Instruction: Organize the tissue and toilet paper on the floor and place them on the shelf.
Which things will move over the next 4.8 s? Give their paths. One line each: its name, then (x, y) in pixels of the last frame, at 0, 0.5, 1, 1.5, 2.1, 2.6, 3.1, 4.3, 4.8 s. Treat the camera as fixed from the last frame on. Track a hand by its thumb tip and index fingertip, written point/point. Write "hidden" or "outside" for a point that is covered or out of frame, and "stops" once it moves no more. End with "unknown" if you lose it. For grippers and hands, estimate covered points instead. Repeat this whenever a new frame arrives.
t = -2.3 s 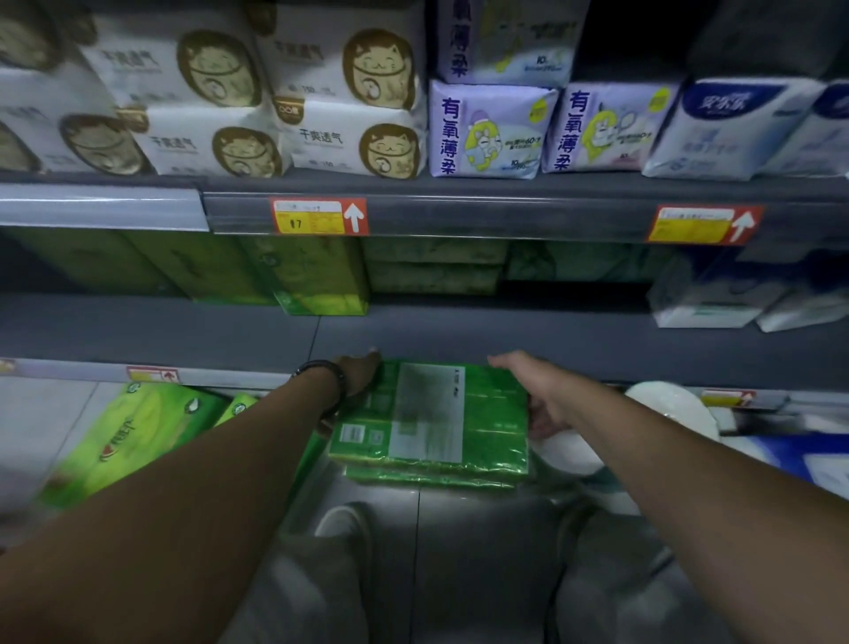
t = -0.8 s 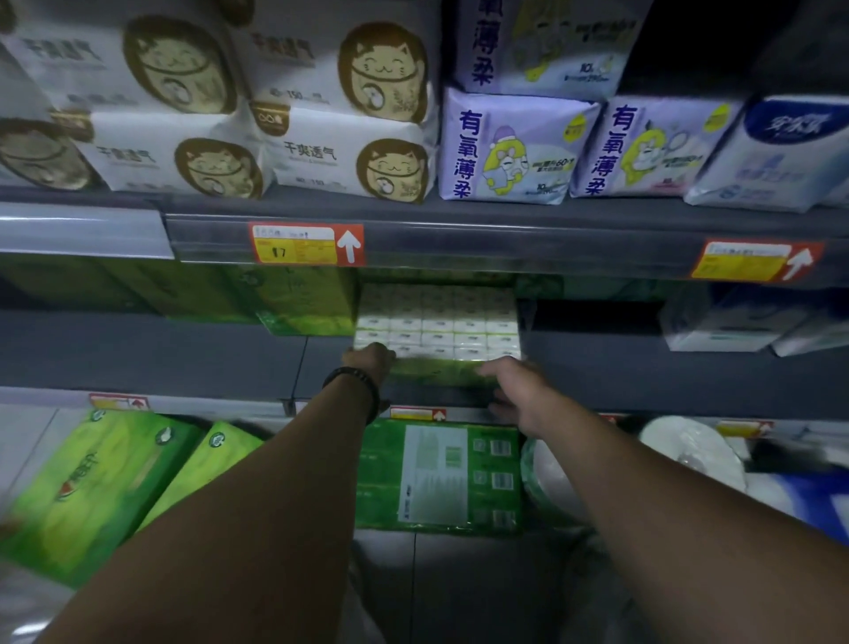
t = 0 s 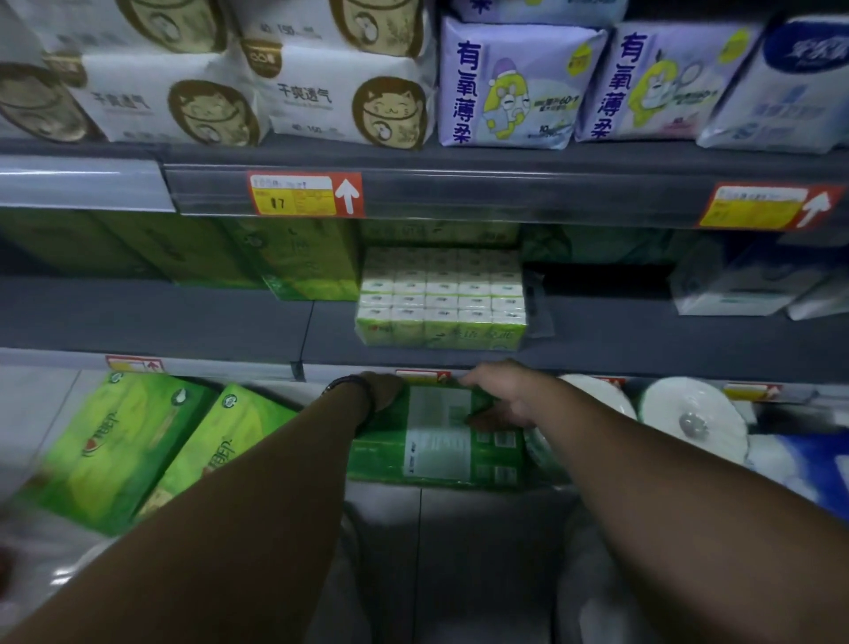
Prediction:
green tissue multipack: (435, 436) (418, 431) (430, 438) (458, 325) (449, 286) (454, 310) stops
green tissue multipack: hidden (444, 481) (444, 481) (444, 481) (444, 481) (444, 481) (434, 439) (397, 527) (461, 433)
right hand: (454, 388)/(468, 389) (468, 342)/(483, 355) (523, 332)/(521, 358) (550, 300)/(566, 336) (536, 285)/(540, 277) (518, 357)/(512, 360) (480, 416)/(500, 409) (498, 430)/(522, 442) (613, 357)/(617, 398)

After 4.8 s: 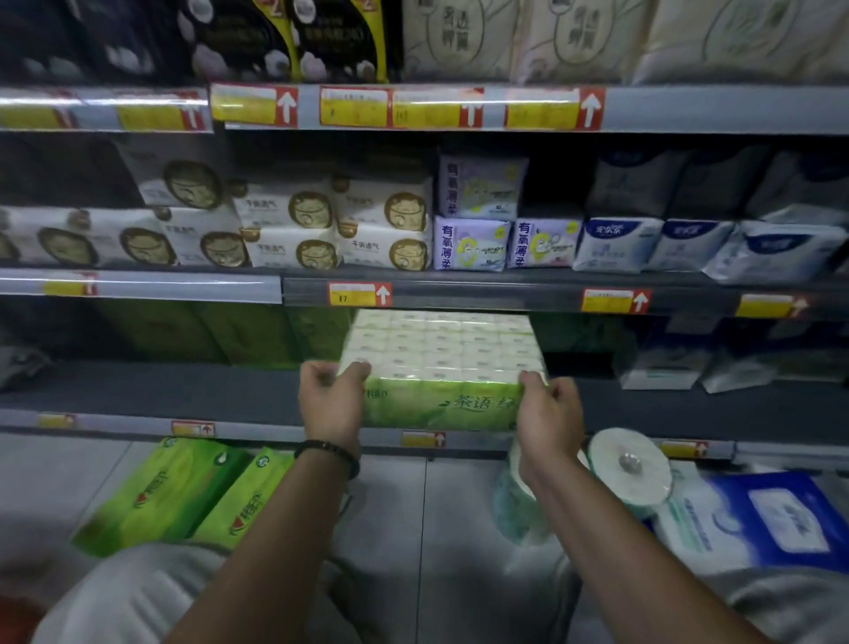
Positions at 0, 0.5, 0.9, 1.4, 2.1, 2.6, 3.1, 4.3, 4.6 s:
green tissue multipack: (442, 372) (449, 344) (444, 335) stops
green-wrapped paper roll: (524, 502) (524, 502) (524, 502) (524, 502) (554, 471) (560, 452) (592, 457) (605, 441) (579, 428)
left hand: (366, 359)/(345, 372) (389, 326)/(374, 327) (386, 324)/(375, 318) (405, 341)/(388, 341) (557, 512)/(522, 419) (561, 438)/(565, 384) (563, 365)/(553, 334) (606, 443)/(572, 403) (594, 427)/(583, 407)
right hand: (530, 374)/(535, 398) (508, 335)/(521, 343) (502, 326)/(514, 321) (545, 379)/(561, 378) (555, 442)/(583, 455) (579, 402)/(597, 400) (611, 433)/(593, 399) (597, 411)/(621, 407) (608, 407)/(622, 412)

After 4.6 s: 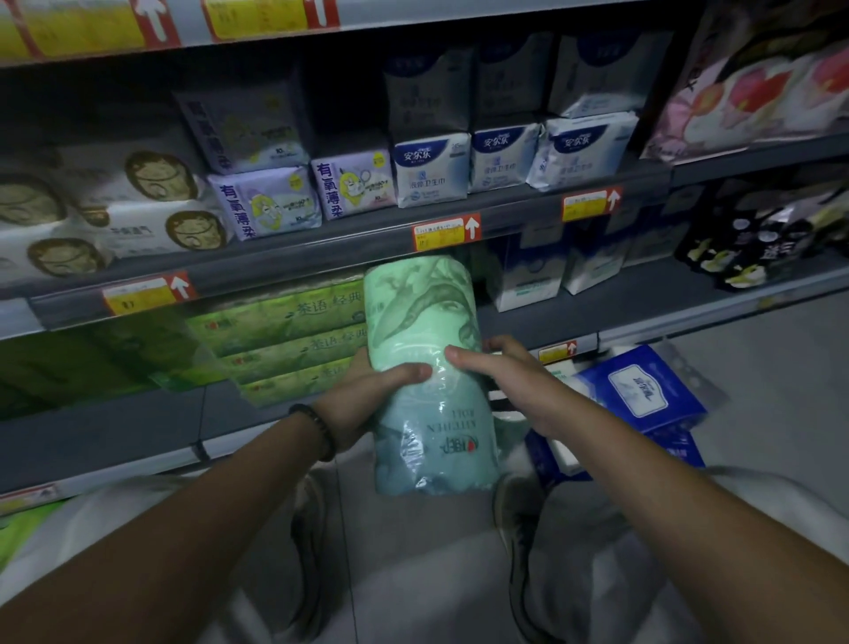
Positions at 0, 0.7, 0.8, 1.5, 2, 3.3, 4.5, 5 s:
green-wrapped paper roll: (428, 377) (457, 415) (453, 406) (445, 351) (420, 327) (390, 289) (400, 299) (400, 299)
green-wrapped paper roll: (497, 405) (497, 405) (497, 405) (497, 405) (497, 405) (497, 405) (474, 409) (485, 400)
left hand: (433, 376)/(430, 354) (435, 440)/(457, 351) (428, 431)/(443, 346) (454, 400)/(398, 348) (449, 346)/(407, 305) (405, 336)/(402, 334) (424, 427)/(413, 360) (523, 435)/(454, 304)
right hand: (443, 352)/(471, 347) (439, 420)/(461, 374) (444, 404)/(468, 359) (455, 330)/(491, 311) (432, 332)/(443, 288) (397, 320)/(419, 308) (453, 392)/(476, 352) (465, 316)/(499, 362)

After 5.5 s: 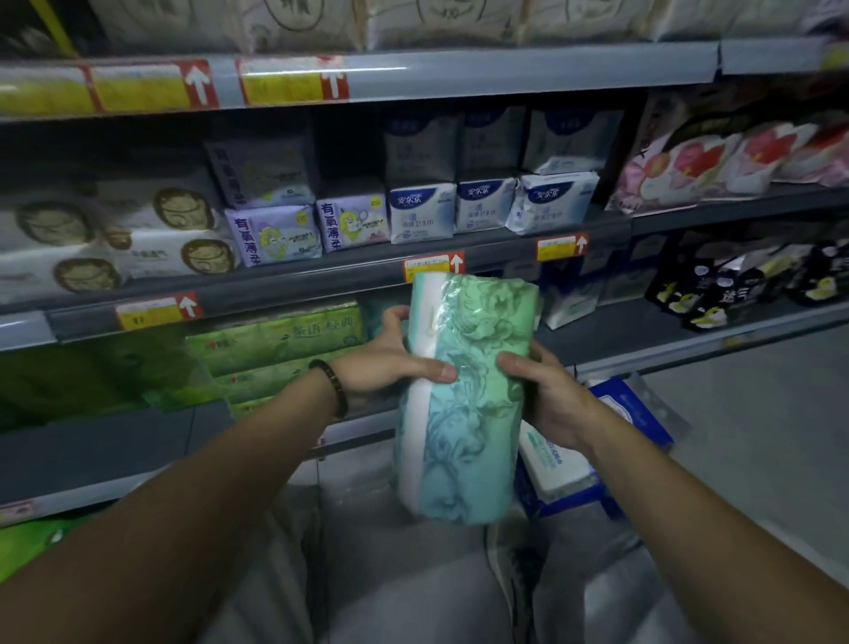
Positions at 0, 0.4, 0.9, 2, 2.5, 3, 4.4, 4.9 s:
green-wrapped paper roll: (464, 396) (458, 404) (459, 374) (435, 365) (460, 380) (498, 395) (457, 313) (458, 313)
left hand: (458, 383)/(423, 318) (483, 397)/(423, 331) (445, 347)/(424, 327) (429, 330)/(430, 353) (447, 364)/(387, 356) (512, 444)/(480, 334) (459, 331)/(453, 332) (491, 345)/(480, 357)
right hand: (487, 365)/(477, 345) (461, 356)/(488, 348) (462, 368)/(466, 351) (502, 382)/(497, 378) (495, 397)/(531, 349) (494, 387)/(522, 300) (446, 320)/(472, 314) (492, 347)/(492, 352)

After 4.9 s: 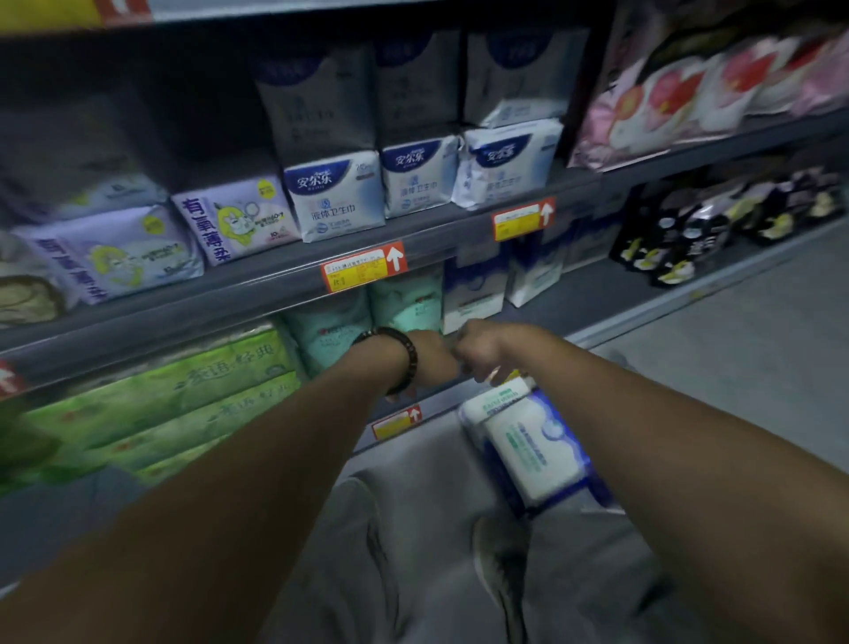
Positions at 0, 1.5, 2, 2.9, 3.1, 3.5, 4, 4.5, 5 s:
blue and white tissue pack: (544, 445) (581, 418) (550, 390) (501, 294) stops
blue and white tissue pack: hidden hidden (611, 430) (611, 430) (611, 430) (611, 430) (631, 419) (614, 412) (640, 408)
left hand: (453, 358)/(441, 372) (610, 422)/(590, 409) (519, 402)/(494, 342) (501, 321)/(469, 303) (508, 318)/(481, 296) (504, 317)/(468, 303) (535, 362)/(506, 358) (582, 422)/(559, 426) (606, 427)/(593, 399)
right hand: (455, 354)/(455, 360) (599, 414)/(611, 430) (577, 367)/(586, 337) (510, 306)/(529, 274) (506, 304)/(525, 278) (509, 320)/(525, 274) (596, 380)/(613, 364) (625, 477)/(649, 429) (670, 439)/(664, 416)

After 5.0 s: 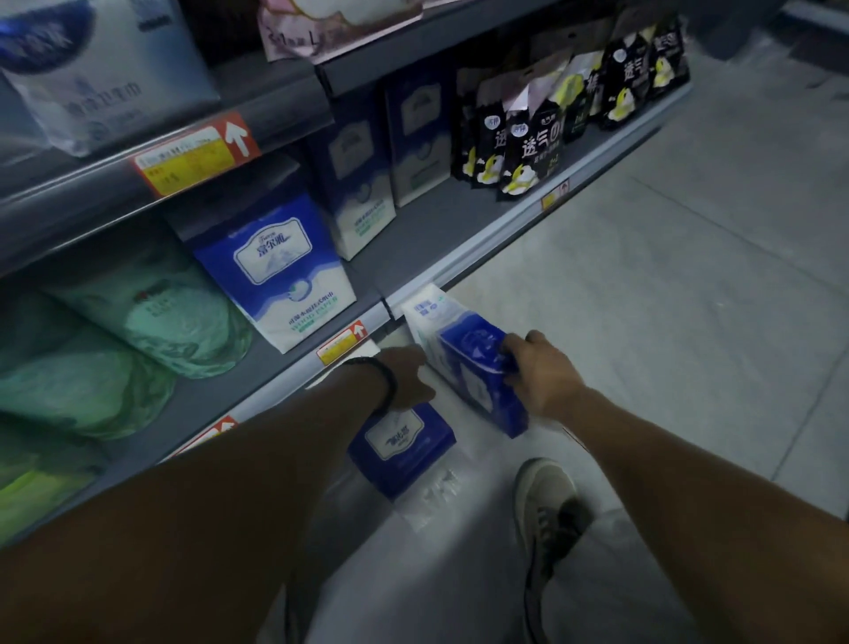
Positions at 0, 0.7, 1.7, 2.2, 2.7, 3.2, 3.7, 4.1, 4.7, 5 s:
blue and white tissue pack: (467, 359) (476, 324) (379, 183) stops
blue and white tissue pack: (395, 436) (395, 436) (395, 436) (395, 436) (395, 436) (388, 418) (441, 367) (448, 307) (470, 150) (469, 136)
left hand: (429, 392)/(421, 358) (470, 354)/(440, 291) (360, 210)/(325, 207) (387, 239)/(343, 232) (385, 361)/(383, 377) (402, 454)/(381, 455) (384, 395)/(385, 385) (472, 340)/(421, 286) (491, 159)/(439, 140) (464, 148)/(412, 135)
right hand: (508, 382)/(503, 356) (470, 267)/(457, 242) (397, 219)/(417, 208) (376, 227)/(395, 208) (398, 331)/(410, 338) (419, 426)/(423, 421) (450, 328)/(462, 350) (491, 254)/(495, 290) (494, 162)/(508, 156) (464, 168)/(486, 158)

